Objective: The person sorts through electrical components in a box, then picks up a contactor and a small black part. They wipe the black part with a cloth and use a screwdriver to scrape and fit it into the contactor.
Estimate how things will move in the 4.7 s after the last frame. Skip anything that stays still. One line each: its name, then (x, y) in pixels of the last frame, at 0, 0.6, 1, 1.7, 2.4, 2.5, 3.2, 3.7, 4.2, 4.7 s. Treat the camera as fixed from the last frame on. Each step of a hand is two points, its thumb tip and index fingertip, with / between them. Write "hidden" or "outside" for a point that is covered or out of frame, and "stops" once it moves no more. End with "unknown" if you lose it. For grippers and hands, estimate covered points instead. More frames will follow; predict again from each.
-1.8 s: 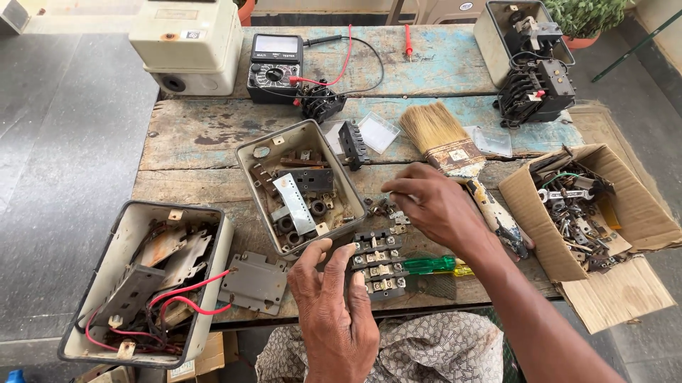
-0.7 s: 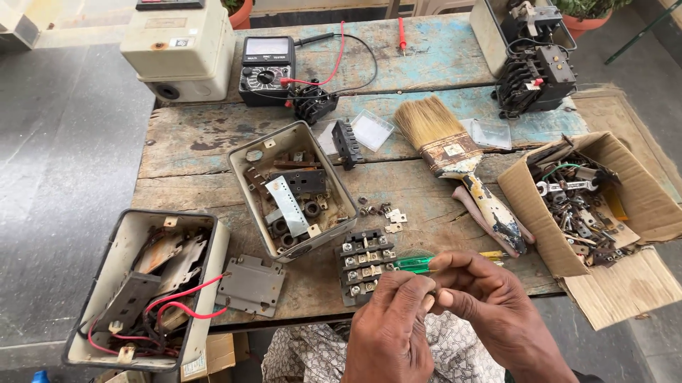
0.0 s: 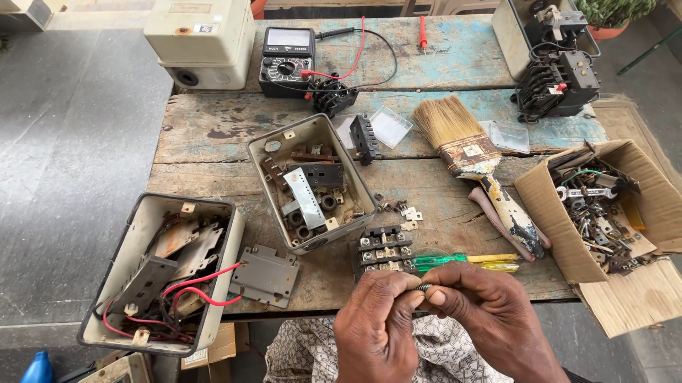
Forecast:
small metal coil spring: (424, 287) (425, 285) (432, 296) (433, 297) (438, 298) (438, 299) (442, 300) (432, 300) (434, 301) hidden
left hand: (417, 288)/(416, 282) (415, 292)/(418, 289) (419, 299)/(421, 301) (426, 298)/(427, 299) (441, 312)/(443, 293) (440, 310)/(443, 295) (428, 306)/(430, 298) (430, 306)/(426, 275) (426, 308)/(427, 292) (416, 321)/(415, 300)
right hand: (434, 296)/(423, 285) (436, 293)/(427, 280) (439, 306)/(431, 296) (466, 300)/(439, 287) (454, 301)/(438, 311) (452, 301)/(436, 313) (469, 296)/(454, 297) (453, 294)/(438, 295) (450, 307)/(439, 301) (431, 316)/(422, 305)

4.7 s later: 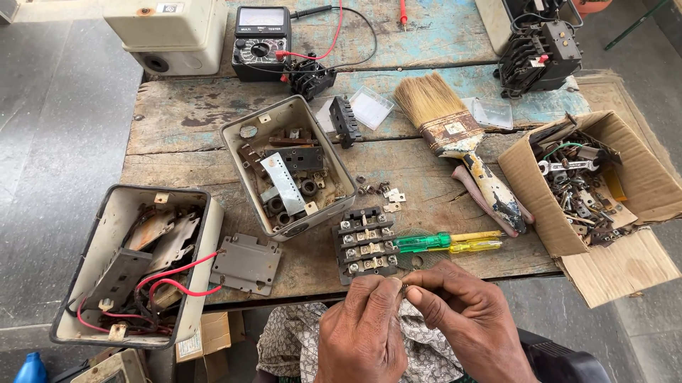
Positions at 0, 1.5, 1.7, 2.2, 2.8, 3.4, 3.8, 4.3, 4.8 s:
left hand: (397, 300)/(395, 279) (373, 287)/(365, 264) (369, 289)/(365, 264) (370, 291)/(365, 264) (370, 295)/(363, 264) (377, 297)/(369, 266) (376, 295)/(369, 265) (412, 299)/(409, 275) (434, 292)/(428, 278)
right hand: (414, 295)/(405, 285) (388, 269)/(384, 260) (388, 264)/(400, 243) (377, 260)/(395, 219) (395, 268)/(392, 260) (382, 283)/(382, 260) (387, 284)/(387, 261) (519, 235)/(425, 230) (492, 273)/(438, 251)

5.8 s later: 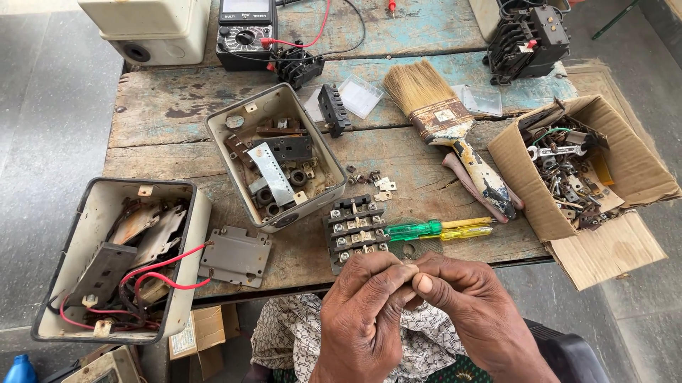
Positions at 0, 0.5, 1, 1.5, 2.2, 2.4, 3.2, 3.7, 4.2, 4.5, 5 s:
small metal coil spring: hidden (411, 276) (409, 279) hidden hidden hidden (408, 277) (408, 279) (396, 282) stops
left hand: (412, 284)/(414, 268) (399, 285)/(404, 270) (398, 288)/(399, 277) (402, 287)/(401, 269) (406, 284)/(404, 270) (406, 284)/(405, 266) (395, 289)/(397, 271) (392, 289)/(393, 276) (392, 289)/(389, 265) (391, 288)/(388, 278) (398, 296)/(397, 276)
right hand: (422, 282)/(403, 287) (432, 279)/(417, 282) (437, 276)/(422, 284) (426, 279)/(404, 280) (424, 284)/(405, 275) (425, 287)/(406, 274) (430, 276)/(418, 276) (439, 275)/(428, 276) (422, 277)/(410, 275) (442, 261)/(411, 270) (411, 290)/(397, 283)

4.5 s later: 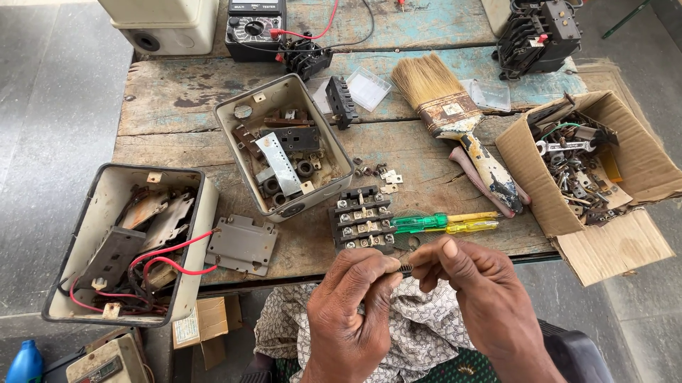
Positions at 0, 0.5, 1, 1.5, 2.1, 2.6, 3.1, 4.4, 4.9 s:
left hand: (399, 276)/(396, 265) (406, 284)/(405, 264) (395, 284)/(396, 271) (394, 282)/(395, 271) (407, 285)/(407, 272) (413, 288)/(416, 272) (413, 290)/(415, 268) (362, 253)/(351, 229) (363, 251)/(354, 225)
right hand: (449, 251)/(418, 260) (418, 279)/(404, 273) (431, 273)/(424, 273) (437, 269)/(430, 273) (454, 257)/(418, 270) (433, 279)/(404, 277) (434, 277)/(405, 274) (389, 232)/(389, 220) (383, 231)/(382, 215)

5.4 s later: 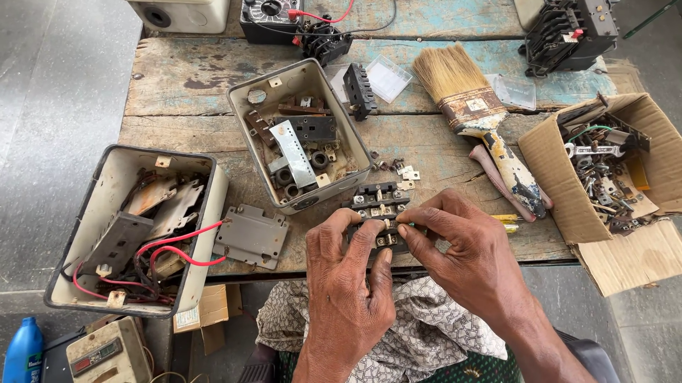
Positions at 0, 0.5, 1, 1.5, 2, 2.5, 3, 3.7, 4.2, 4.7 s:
left hand: (386, 255)/(378, 226) (389, 257)/(377, 225) (389, 256)/(377, 225) (388, 257)/(378, 227) (388, 257)/(376, 227) (387, 257)/(375, 227) (385, 257)/(376, 228) (391, 258)/(377, 229) (396, 261)/(380, 231) (398, 263)/(379, 231)
right hand: (405, 237)/(404, 217) (407, 235)/(399, 215) (403, 231)/(397, 214) (397, 231)/(400, 215) (402, 227)/(398, 217) (393, 225)/(404, 196) (390, 222)/(397, 197) (404, 225)/(403, 220) (406, 246)/(396, 223) (405, 250)/(392, 225)

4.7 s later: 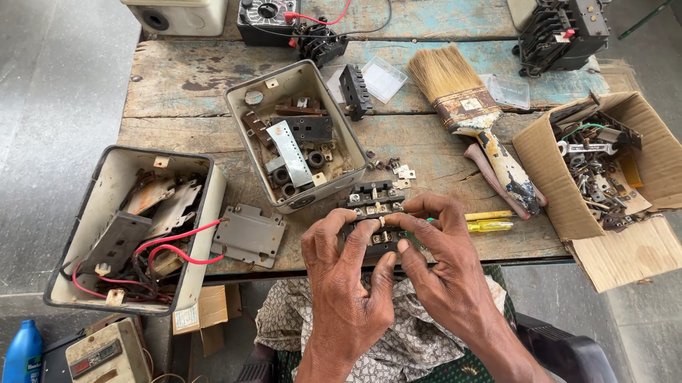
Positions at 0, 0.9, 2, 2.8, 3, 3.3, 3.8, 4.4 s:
open grey metal box of parts: (295, 135) (295, 135) (295, 135) (313, 124) (293, 111) (273, 97) (290, 132) (292, 142)
green-handled screwdriver: (444, 220) (450, 219) (453, 197) (477, 190) (465, 190) (460, 189) (453, 187) hidden
left hand: (396, 261)/(377, 229) (390, 254)/(371, 169) (385, 264)/(371, 186) (335, 183)/(340, 169) (306, 163)/(314, 145) (276, 120)/(279, 99) (303, 197)/(318, 179) (274, 204)/(251, 166)
right hand: (403, 248)/(390, 223) (422, 246)/(419, 212) (426, 205)/(412, 183) (441, 185)/(436, 169) (437, 183)/(435, 167) (432, 182)/(430, 166) (426, 182)/(424, 167) (300, 175)/(286, 112)

